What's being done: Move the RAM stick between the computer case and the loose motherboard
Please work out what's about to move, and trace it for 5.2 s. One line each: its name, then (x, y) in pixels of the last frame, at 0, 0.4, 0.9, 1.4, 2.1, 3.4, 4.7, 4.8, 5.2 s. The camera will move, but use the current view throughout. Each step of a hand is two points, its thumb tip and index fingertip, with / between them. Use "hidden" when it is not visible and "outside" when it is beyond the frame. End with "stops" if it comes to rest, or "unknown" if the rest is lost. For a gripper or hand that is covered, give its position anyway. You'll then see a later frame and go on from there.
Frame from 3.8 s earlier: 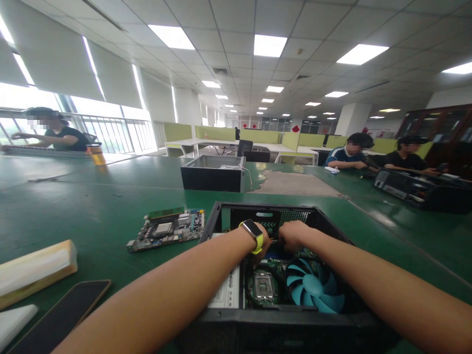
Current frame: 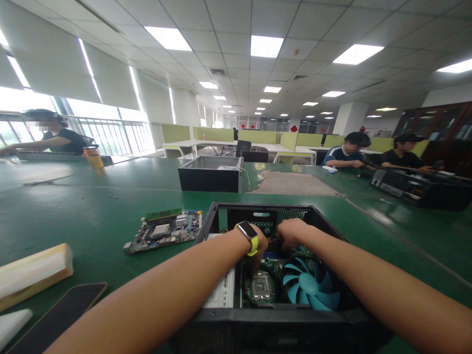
black open computer case with blue fan: (279, 279) (279, 279) (279, 279) (284, 272) (340, 213) (335, 212) (317, 269) (310, 277) (271, 286)
loose motherboard: (165, 231) (165, 231) (166, 230) (167, 230) (211, 266) (153, 232) stops
green RAM stick: hidden hidden hidden (190, 288) (291, 212) (290, 230) (231, 286) (207, 317) (244, 274)
right hand: (285, 251)/(283, 240) (286, 252)/(284, 242) (191, 340)/(193, 323) (152, 346)/(158, 314) (296, 215)/(296, 218) (286, 229)/(283, 223) (232, 291)/(253, 261) (212, 328)/(239, 278) (268, 257)/(277, 245)

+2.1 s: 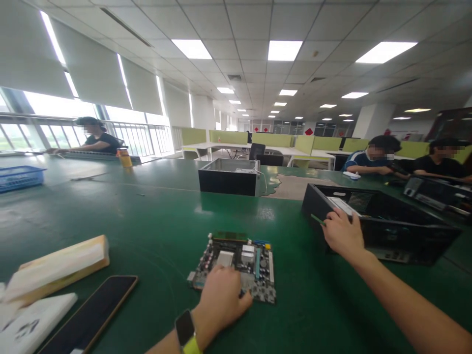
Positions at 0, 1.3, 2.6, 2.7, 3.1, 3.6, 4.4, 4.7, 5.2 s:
black open computer case with blue fan: (376, 224) (375, 223) (362, 288) (356, 298) (305, 300) stops
loose motherboard: (235, 269) (184, 231) stops
green RAM stick: (317, 219) (319, 239) (263, 295) (242, 326) (273, 283) (293, 256) (291, 258) (289, 266) (279, 302)
left hand: (251, 291)/(241, 290) (258, 259)/(256, 240) (275, 242)/(285, 229) (288, 269)/(299, 265) (272, 274)/(264, 273) (282, 290)/(274, 275) (276, 292)/(270, 275) (282, 295)/(275, 280) (199, 223)/(191, 217)
right hand: (324, 223)/(323, 226) (315, 238)/(310, 231) (266, 301)/(283, 270) (249, 340)/(270, 287) (300, 268)/(307, 255) (306, 261)/(302, 257) (307, 265)/(303, 256) (297, 272)/(303, 256) (266, 307)/(245, 276)

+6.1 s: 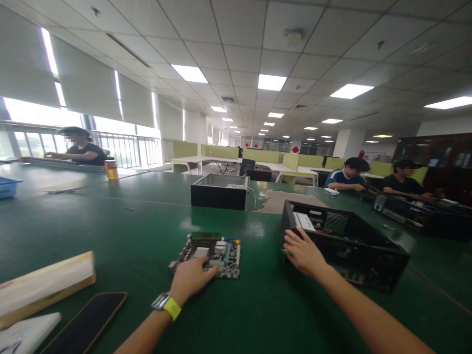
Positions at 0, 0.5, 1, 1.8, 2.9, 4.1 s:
black open computer case with blue fan: (341, 244) (347, 235) (347, 235) (347, 235) (347, 233) (331, 270)
loose motherboard: (208, 257) (264, 308) (264, 307) (264, 305) (189, 243) (191, 245)
green RAM stick: (285, 252) (283, 268) (278, 270) (278, 271) (316, 218) (306, 278)
left hand: (216, 266)/(207, 266) (252, 292)/(248, 288) (247, 281)/(248, 265) (244, 285)/(247, 269) (203, 249)/(206, 245) (292, 253)/(287, 248)
right hand: (286, 253)/(284, 249) (276, 263)/(276, 272) (277, 274)/(274, 276) (275, 271)/(273, 273) (313, 217)/(323, 225) (306, 276)/(320, 281)

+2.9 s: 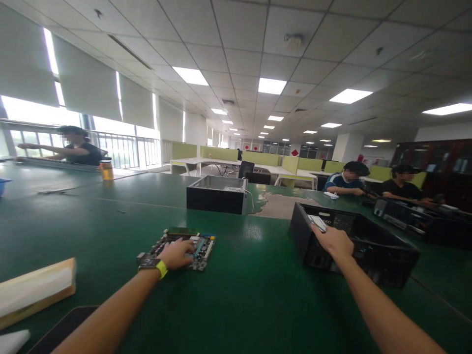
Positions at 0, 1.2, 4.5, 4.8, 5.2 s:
black open computer case with blue fan: (351, 243) (334, 287) (298, 305) (334, 275) (362, 245)
loose motherboard: (181, 251) (182, 254) (179, 252) (187, 254) (234, 298)
green RAM stick: (317, 225) (307, 294) hidden hidden (313, 263)
left hand: (197, 258)/(200, 252) (292, 265)/(286, 259) (190, 255)/(185, 251) (198, 263)/(195, 256) (249, 330)/(239, 299)
right hand: (314, 224)/(325, 233) (307, 293)/(322, 299) outside/(190, 343) (259, 307)/(254, 280) (315, 266)/(314, 262)

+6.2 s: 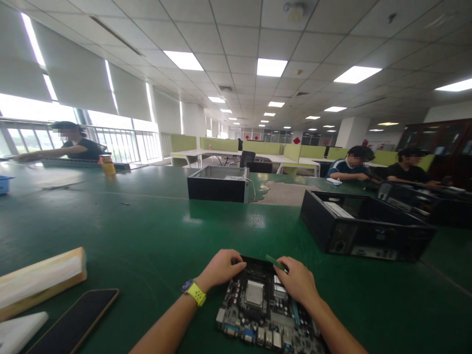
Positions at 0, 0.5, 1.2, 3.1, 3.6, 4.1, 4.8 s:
black open computer case with blue fan: (364, 225) (364, 225) (371, 227) (379, 293) (376, 293) (382, 298) outside
loose motherboard: (265, 305) (267, 306) (217, 257) (181, 244) stops
green RAM stick: (276, 263) (283, 261) (341, 202) (326, 273) (326, 274) (319, 274) hidden
left hand: (246, 262)/(245, 267) (275, 300)/(271, 285) (232, 270)/(234, 257) unknown
right hand: (277, 265)/(277, 269) (276, 260)/(279, 254) (337, 201)/(341, 206) (321, 281)/(334, 267) (320, 281)/(332, 266) (317, 283)/(331, 276) (319, 344)/(326, 348)

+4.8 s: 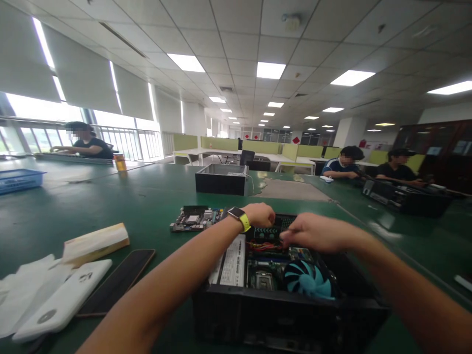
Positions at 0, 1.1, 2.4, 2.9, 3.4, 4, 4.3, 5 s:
black open computer case with blue fan: (289, 283) (289, 283) hidden (327, 218) (339, 209) stops
loose motherboard: (198, 219) (198, 219) (196, 218) (198, 218) (218, 235) (251, 264) (266, 277) (261, 281)
green RAM stick: hidden hidden hidden (279, 230) (278, 235) (278, 242) (271, 246) (270, 246)
left hand: (270, 228)/(270, 227) (256, 265)/(255, 256) (219, 224)/(221, 220) (197, 231)/(195, 220) unknown
right hand: (278, 241)/(285, 252) (285, 256)/(284, 247) unknown

